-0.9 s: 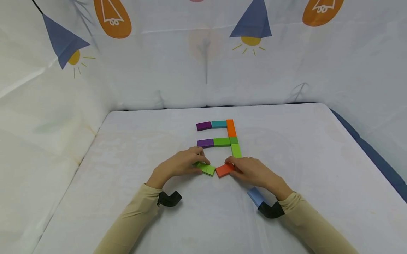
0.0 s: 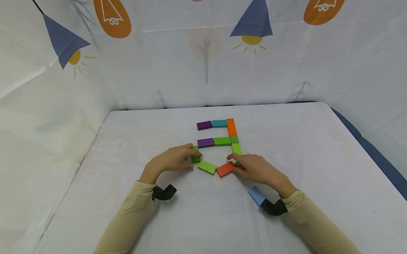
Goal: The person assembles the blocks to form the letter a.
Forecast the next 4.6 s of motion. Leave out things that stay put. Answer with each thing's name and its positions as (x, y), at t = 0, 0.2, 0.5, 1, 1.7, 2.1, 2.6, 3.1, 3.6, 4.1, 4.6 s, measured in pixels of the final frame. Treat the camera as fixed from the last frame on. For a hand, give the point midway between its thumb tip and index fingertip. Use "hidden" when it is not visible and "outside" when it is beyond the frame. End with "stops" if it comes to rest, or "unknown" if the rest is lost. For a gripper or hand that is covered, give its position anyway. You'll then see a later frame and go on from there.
light blue rectangular block: (257, 196) (257, 196) (257, 196) (257, 196) (259, 198) (254, 199) (254, 194) (256, 193) (255, 184) (254, 173) (253, 172)
left hand: (198, 165) (195, 162) (195, 159) (195, 159) (210, 159) (226, 170) (229, 173) stops
right hand: (231, 168) (234, 166) (239, 168) (243, 179) (255, 193) (258, 196) (262, 196) (256, 198) (256, 189) (256, 177) (255, 175)

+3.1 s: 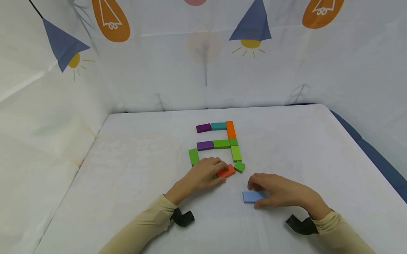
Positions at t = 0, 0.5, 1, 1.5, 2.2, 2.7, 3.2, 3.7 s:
light blue rectangular block: (254, 197) (254, 187) (253, 176) stops
right hand: (255, 202) (255, 192) (255, 180) stops

